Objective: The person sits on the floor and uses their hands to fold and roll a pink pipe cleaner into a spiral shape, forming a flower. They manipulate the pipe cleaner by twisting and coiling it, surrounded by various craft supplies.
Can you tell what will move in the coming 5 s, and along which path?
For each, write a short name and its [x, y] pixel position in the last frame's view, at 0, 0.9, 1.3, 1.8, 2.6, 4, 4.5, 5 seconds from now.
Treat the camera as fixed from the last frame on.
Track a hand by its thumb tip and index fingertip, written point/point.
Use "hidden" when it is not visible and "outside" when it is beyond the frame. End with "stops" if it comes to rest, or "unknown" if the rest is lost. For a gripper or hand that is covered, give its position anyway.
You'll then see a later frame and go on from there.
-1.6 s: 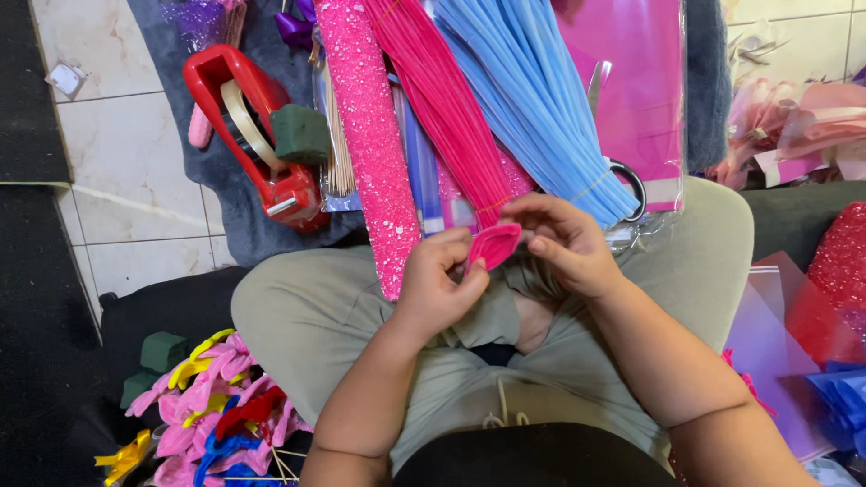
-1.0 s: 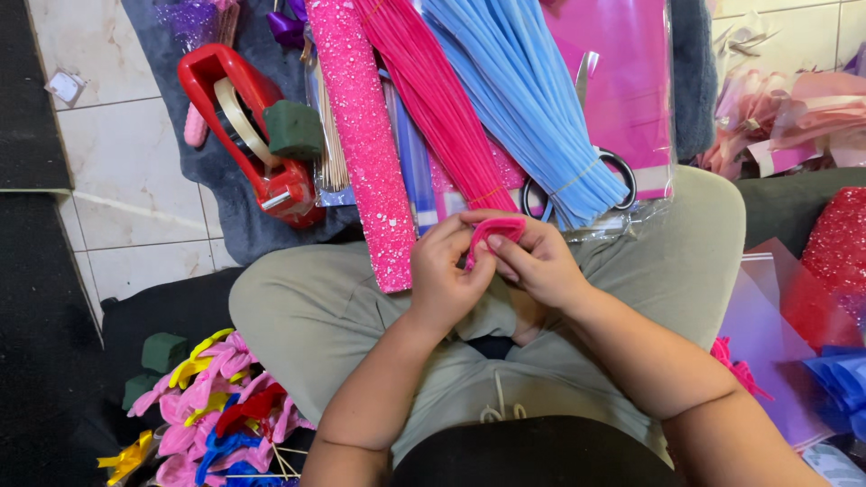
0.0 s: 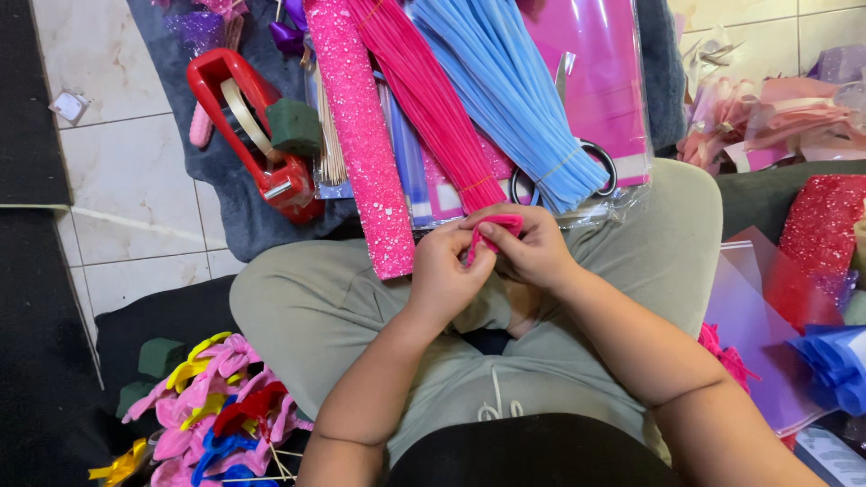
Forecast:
pink pipe cleaner petal: [492, 229] [492, 230] [489, 229] [493, 232] [483, 227] [469, 227] [469, 239] [589, 93]
left hand: [481, 248]/[471, 267] [484, 251]/[471, 270] [484, 244]/[472, 263] [485, 247]/[468, 267] [479, 246]/[462, 267] [459, 239]/[436, 261] [462, 249]/[440, 268] [446, 207]/[438, 188]
right hand: [475, 221]/[465, 220] [476, 230]/[467, 224] [480, 225]/[464, 205] [477, 223]/[463, 210] [479, 209]/[461, 196] [491, 225]/[486, 207] [487, 235]/[492, 229] [603, 116]/[620, 98]

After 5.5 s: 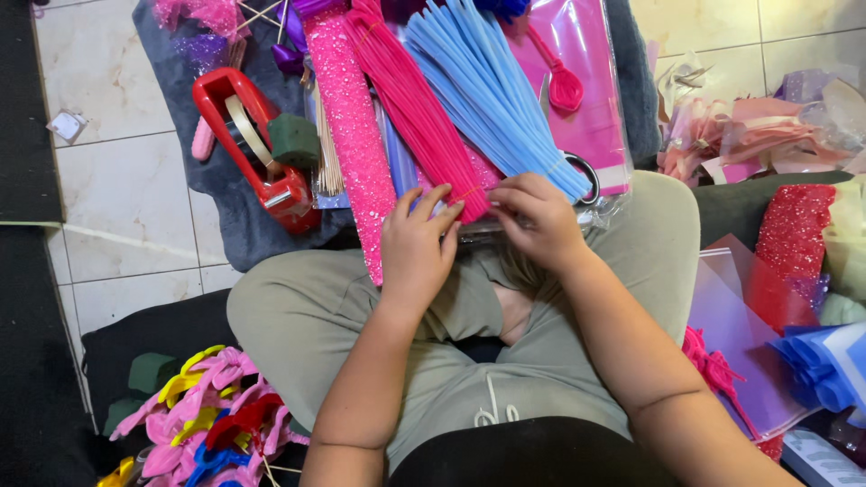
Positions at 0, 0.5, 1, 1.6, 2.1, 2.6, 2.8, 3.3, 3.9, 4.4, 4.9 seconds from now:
pink pipe cleaner: hidden hidden hidden hidden hidden [454, 207] [488, 241] [555, 244] [413, 171] [439, 187] [424, 192]
pink pipe cleaner: hidden hidden hidden hidden hidden [456, 209] [488, 249] [556, 262] [417, 171] [449, 187] [465, 141]
left hand: [455, 226]/[463, 207] [451, 225]/[458, 208] [453, 226]/[458, 210] [452, 227]/[457, 210] [467, 232]/[476, 210] [469, 228]/[461, 203] [468, 226]/[461, 200] [461, 214]/[462, 195] [428, 196]/[439, 191] [455, 212]/[458, 220] [437, 204]/[445, 216]
right hand: [489, 206]/[485, 197] [472, 211]/[468, 198] [467, 214]/[464, 208] [470, 214]/[469, 200] [480, 202]/[469, 201] [517, 287]/[507, 276] [592, 355]/[582, 350] [688, 413]/[696, 401] [448, 259]/[448, 236] [469, 237]/[469, 233] [468, 230]/[471, 227]

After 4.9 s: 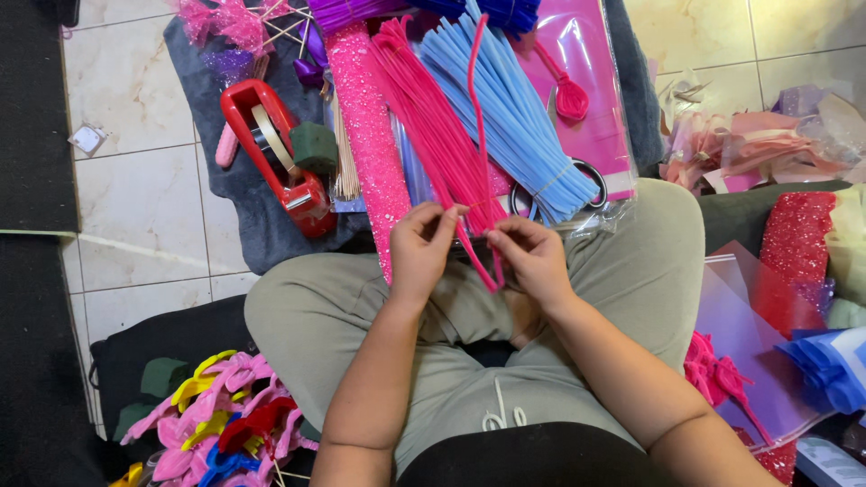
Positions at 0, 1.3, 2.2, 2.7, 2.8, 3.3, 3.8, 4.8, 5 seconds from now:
pink pipe cleaner: [444, 196] [415, 286] [400, 260] [400, 255] [399, 255] [401, 256] [397, 251] [408, 248] [408, 249]
pink pipe cleaner: [482, 149] [444, 147] stops
left hand: [456, 208]/[463, 219] [346, 197]/[380, 218] [364, 205]/[389, 235] [353, 210]/[394, 207] [354, 212]/[396, 207] [368, 212]/[393, 203] [359, 206]/[405, 188] [378, 222]/[420, 220] [400, 227]/[424, 228]
right hand: [484, 234]/[487, 231] [446, 326]/[452, 328] [391, 256]/[396, 264] [402, 256]/[407, 264] [399, 255]/[404, 261] [412, 247]/[416, 252] [404, 248]/[407, 249] [408, 241]/[415, 240] [406, 236]/[414, 242]

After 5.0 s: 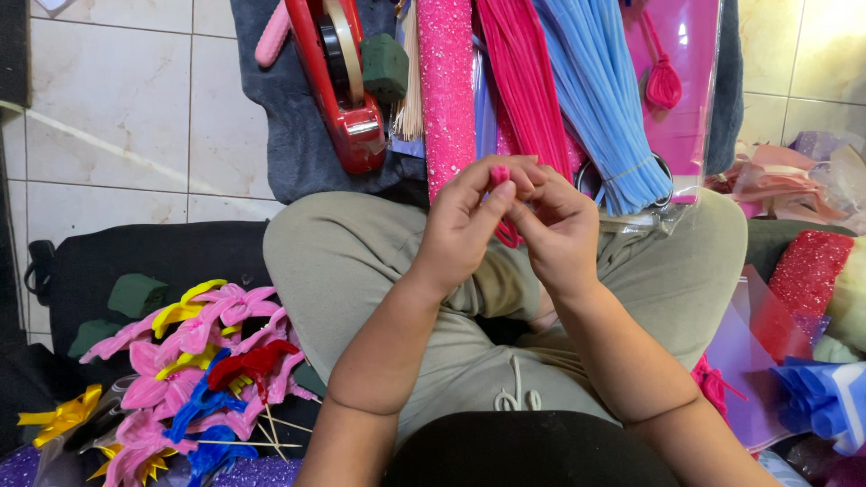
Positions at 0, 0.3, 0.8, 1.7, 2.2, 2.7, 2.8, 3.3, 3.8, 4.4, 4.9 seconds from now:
pink pipe cleaner: [503, 207] [491, 205] [500, 207] [492, 192] [477, 196] [467, 195] [468, 194] [480, 220] [486, 236] [503, 197] [510, 197]
left hand: [515, 181]/[537, 188] [468, 154]/[498, 182] [486, 164]/[514, 182] [480, 160]/[501, 184] [451, 149]/[473, 170] [437, 143]/[465, 161] [434, 143]/[461, 159] [449, 141]/[479, 149] [473, 151]/[504, 157] [496, 173]/[539, 173] [516, 199]/[537, 206]
right hand: [495, 193]/[501, 201] [505, 215]/[488, 204] [511, 247]/[513, 177] [501, 207]/[494, 224] [499, 234]/[492, 252] [491, 240]/[495, 266] [492, 236]/[500, 267] [495, 251]/[498, 217] [496, 252]/[481, 248] [491, 208]/[500, 221] [497, 204]/[503, 218]

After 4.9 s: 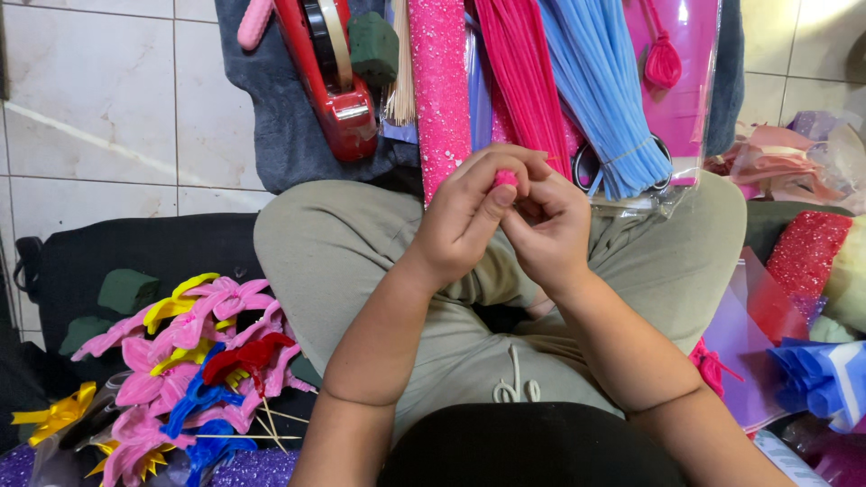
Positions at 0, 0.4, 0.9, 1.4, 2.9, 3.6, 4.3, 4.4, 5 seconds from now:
pink pipe cleaner: [506, 181] [466, 205] [489, 188] [473, 168] [449, 167] [456, 185] [404, 167] [408, 172] [414, 174]
pink pipe cleaner: [559, 88] [559, 88] [575, 77] [606, 57] [557, 180] [523, 192] [450, 162] stops
left hand: [513, 184]/[534, 190] [456, 148]/[468, 190] [479, 133]/[489, 171] [458, 119]/[476, 150] [435, 115]/[453, 146] [420, 132]/[440, 168] [350, 117]/[365, 144] [353, 118]/[368, 144] [356, 115]/[373, 145]
right hand: [493, 189]/[499, 204] [468, 212]/[471, 212] [563, 149]/[570, 130] [617, 116]/[623, 95] [701, 205]/[663, 200] [574, 194]/[559, 197] [501, 251]/[489, 250] [493, 254]/[487, 238] [467, 237]/[463, 236]

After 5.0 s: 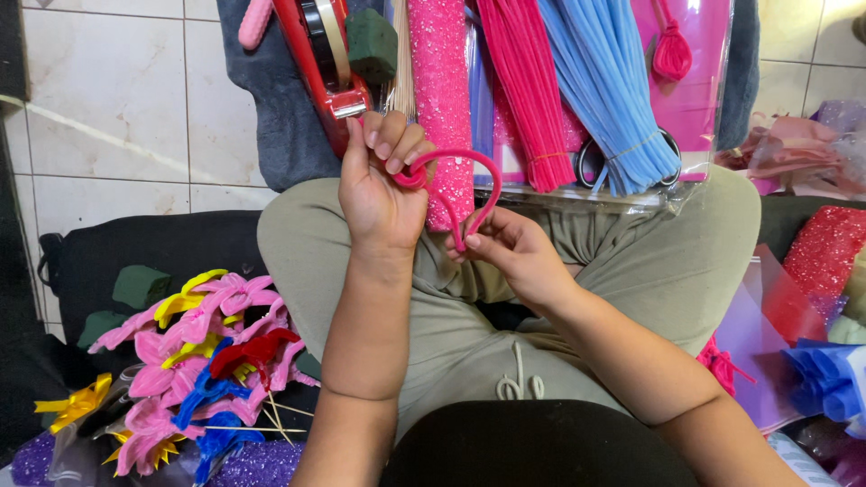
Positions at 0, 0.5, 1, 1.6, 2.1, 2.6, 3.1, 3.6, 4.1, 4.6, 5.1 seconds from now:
pink pipe cleaner: [409, 174] [400, 157] [405, 185] [410, 193] [423, 186] [438, 195] [467, 186] [513, 197] [540, 191] [533, 194] [528, 205]
pink pipe cleaner: [449, 157] [451, 212] [461, 240] [453, 250] [474, 245] [468, 271] [618, 163] [633, 129] [649, 118] [661, 153] [648, 143]
left hand: [350, 117]/[368, 146] [352, 108]/[381, 133] [352, 116]/[366, 150] [354, 104]/[367, 153] [372, 96]/[379, 144] [389, 105]/[413, 128] [456, 135]/[472, 132] [515, 169]/[535, 198] [536, 184]/[561, 181] [533, 186]/[549, 199] [531, 194]/[551, 191]
right hand: [465, 237]/[461, 235] [485, 265]/[485, 252] [503, 287]/[498, 286] [479, 294]/[472, 297] [504, 289]/[498, 296] [466, 203]/[436, 211] [505, 184]/[502, 179] [523, 174]/[528, 169] [543, 171]/[550, 167] [532, 181]/[543, 178] [527, 198]/[541, 195]

